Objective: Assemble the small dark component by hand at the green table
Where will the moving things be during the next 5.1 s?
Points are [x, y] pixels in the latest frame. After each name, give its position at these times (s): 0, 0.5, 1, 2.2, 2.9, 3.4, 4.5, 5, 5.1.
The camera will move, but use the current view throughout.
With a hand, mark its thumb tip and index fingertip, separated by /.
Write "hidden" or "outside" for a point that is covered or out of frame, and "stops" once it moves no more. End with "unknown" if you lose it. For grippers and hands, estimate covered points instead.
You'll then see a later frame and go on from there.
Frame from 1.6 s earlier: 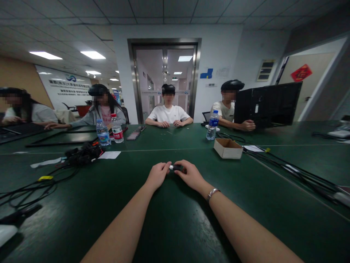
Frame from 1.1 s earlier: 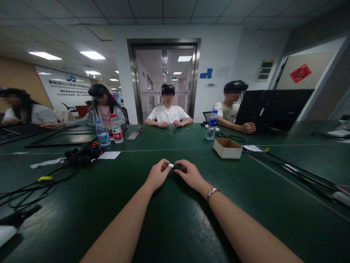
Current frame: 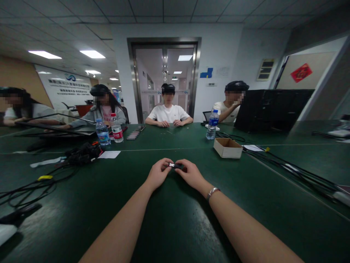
small black USB-style component: [177, 166] [177, 166] [178, 166] [248, 170] [269, 173] hidden hidden [280, 179] [280, 179]
small black USB-style component: [28, 210] [28, 210] [28, 210] [28, 210] [28, 210] hidden hidden [171, 168] [172, 169]
left hand: [170, 168]/[173, 164] [171, 167]/[173, 165] [172, 165]/[172, 167] [171, 164]/[174, 171] [161, 173]/[158, 163] [55, 187]/[46, 187] [136, 176]/[140, 173] [164, 158]/[166, 157] [164, 158]/[165, 158]
right hand: [176, 170]/[175, 164] [176, 170]/[174, 165] [176, 170]/[174, 165] [243, 169]/[248, 170] [264, 171]/[265, 174] [268, 169]/[269, 172] [252, 162]/[256, 154] [167, 171]/[165, 165] [167, 172]/[165, 166]

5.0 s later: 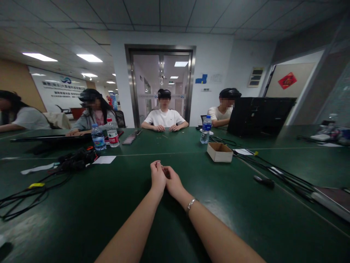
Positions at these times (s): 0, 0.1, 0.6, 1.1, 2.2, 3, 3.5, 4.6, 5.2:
left hand: [159, 163]/[160, 162] [158, 164]/[160, 163] [157, 164]/[159, 164] [163, 166]/[161, 165] [164, 168]/[163, 166] [165, 169]/[163, 165] [164, 168]/[163, 163] [165, 169]/[164, 166] [164, 167]/[159, 174]
right hand: [161, 176]/[159, 170] [161, 177]/[159, 171] [166, 174]/[166, 173] stops

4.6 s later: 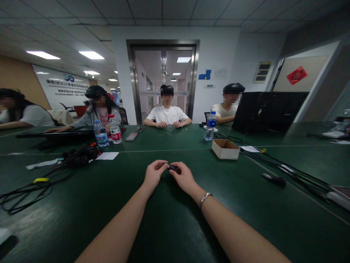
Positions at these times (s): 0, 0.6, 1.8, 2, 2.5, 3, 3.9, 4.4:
left hand: [169, 165]/[167, 163] [168, 163]/[163, 170] [168, 164]/[169, 161] [168, 164]/[169, 160] [168, 164]/[168, 161] [168, 164]/[166, 159] [168, 163]/[167, 160] [171, 169]/[170, 162]
right hand: [171, 171]/[170, 167] [170, 172]/[168, 167] [171, 168]/[167, 168] [172, 167]/[168, 168] [171, 167]/[167, 168] [171, 167]/[168, 170] [171, 167]/[167, 167] [176, 161]/[175, 164]

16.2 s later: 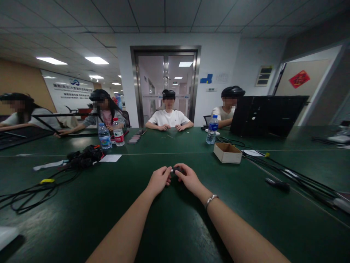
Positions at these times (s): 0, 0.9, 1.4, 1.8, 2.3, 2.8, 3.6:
small black USB-style component: [177, 169] [178, 169] [177, 170] [177, 170] [178, 170] [175, 171] [165, 184]
left hand: [172, 167]/[171, 175] [173, 170]/[172, 170] [172, 168]/[172, 174] [172, 167]/[172, 173] [173, 169]/[172, 173] [171, 165]/[170, 175] [150, 162]/[152, 167]
right hand: [176, 172]/[174, 168] [176, 171]/[174, 167] [176, 171]/[174, 167] [176, 171]/[174, 167] [176, 171]/[174, 167] [173, 174]/[172, 169] [170, 184]/[164, 171]

